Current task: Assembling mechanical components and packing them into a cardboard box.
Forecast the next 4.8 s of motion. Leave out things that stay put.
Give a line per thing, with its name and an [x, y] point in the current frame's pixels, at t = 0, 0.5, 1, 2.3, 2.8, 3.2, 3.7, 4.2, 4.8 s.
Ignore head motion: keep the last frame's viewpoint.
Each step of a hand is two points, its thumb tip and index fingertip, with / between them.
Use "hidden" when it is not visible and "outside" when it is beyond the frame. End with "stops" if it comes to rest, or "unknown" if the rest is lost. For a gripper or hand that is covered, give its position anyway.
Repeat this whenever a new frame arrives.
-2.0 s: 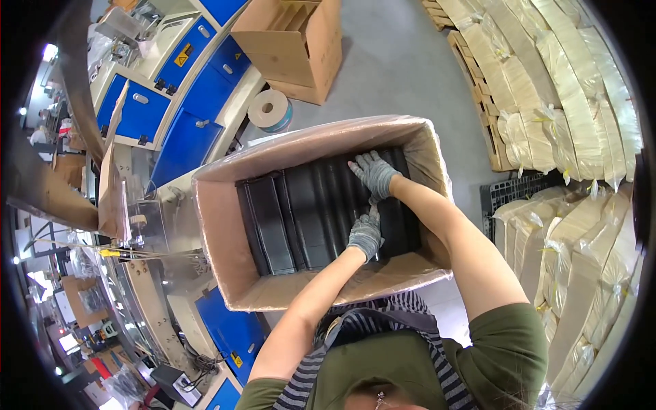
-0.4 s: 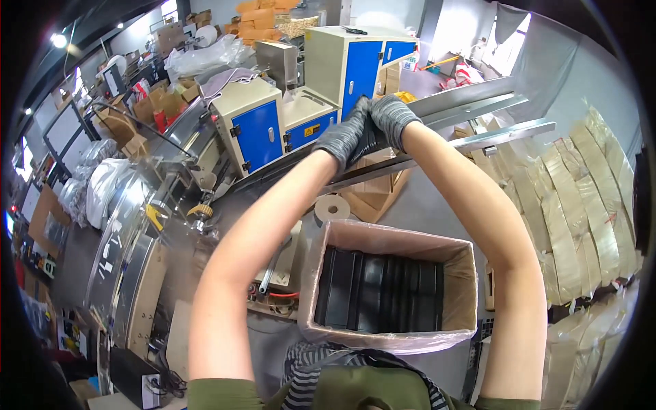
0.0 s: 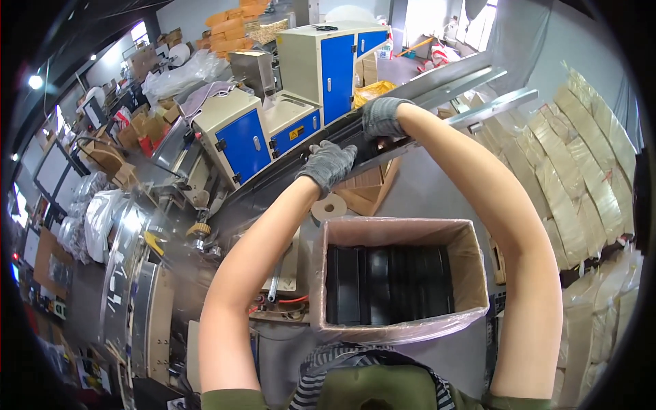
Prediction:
stack of black plastic parts: hidden hidden [424, 295] [444, 273] [390, 160] [384, 111] [395, 118] [377, 129] hidden
left hand: [350, 154]/[339, 150] [320, 204]/[311, 181] [409, 313]/[410, 302] [434, 303]/[420, 291] [394, 138]/[377, 124] [372, 78]/[380, 94] [389, 93]/[376, 104] [291, 206]/[294, 193] [321, 283]/[316, 267]
right hand: [387, 143]/[378, 136] [352, 177]/[352, 164] [426, 304]/[418, 276] [440, 261]/[454, 235] [386, 142]/[367, 110] [387, 88]/[387, 83] [400, 122]/[398, 112] [389, 117]/[392, 109] [437, 314]/[429, 295]

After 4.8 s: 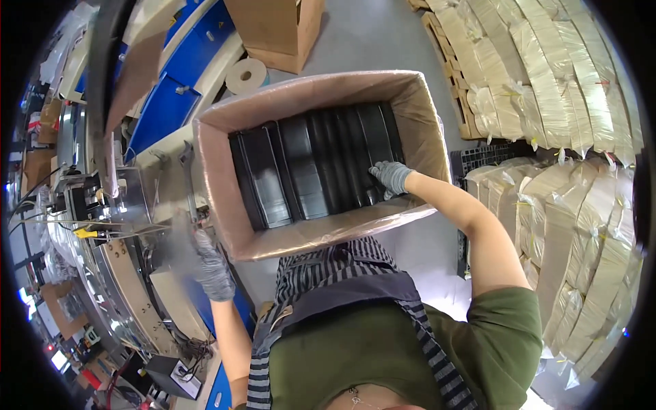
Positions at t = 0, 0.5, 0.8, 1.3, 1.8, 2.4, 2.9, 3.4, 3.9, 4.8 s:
stack of black plastic parts: [379, 176] [365, 184] [334, 186] hidden outside hidden hidden hidden hidden hidden
stack of black plastic parts: hidden hidden hidden hidden hidden hidden [317, 157] [315, 156] [318, 153] [282, 205]
left hand: [196, 230]/[182, 212] [222, 246]/[202, 232] [283, 241]/[261, 201] unknown
right hand: [388, 196]/[374, 170] [371, 201]/[363, 184] [329, 193]/[327, 162] unknown

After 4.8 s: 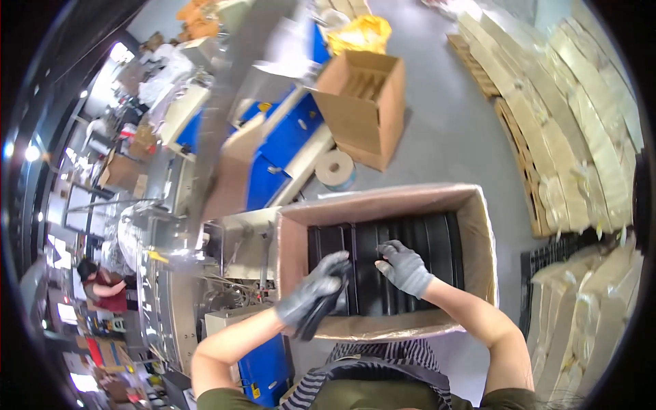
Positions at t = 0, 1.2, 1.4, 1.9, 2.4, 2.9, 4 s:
stack of black plastic parts: [323, 302] [258, 23] [276, 23] hidden hidden hidden hidden
stack of black plastic parts: hidden hidden hidden hidden [385, 290] [388, 289] outside
left hand: [338, 284]/[348, 259] outside/[245, 16] [189, 87]/[209, 45] [355, 267]/[351, 234] [380, 288]/[382, 251] [385, 286]/[388, 256] unknown
right hand: [380, 265]/[382, 247] outside [302, 17]/outside [322, 183]/[312, 151] [396, 303]/[386, 289] [396, 307]/[385, 291] unknown

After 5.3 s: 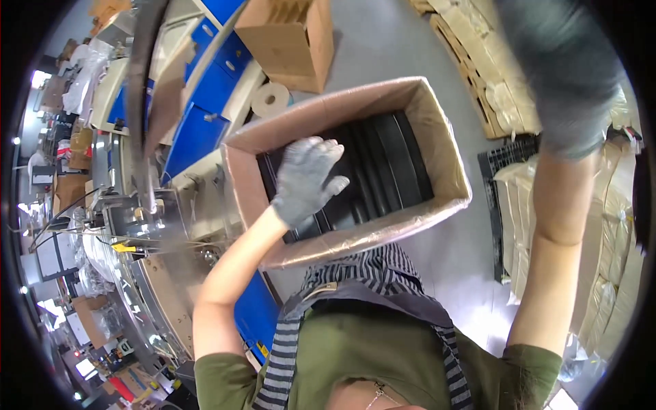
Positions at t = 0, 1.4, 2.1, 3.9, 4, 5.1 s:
plastic-lined cardboard box of black parts: [345, 172] [345, 172] [345, 172] [333, 182] [341, 184] [389, 134]

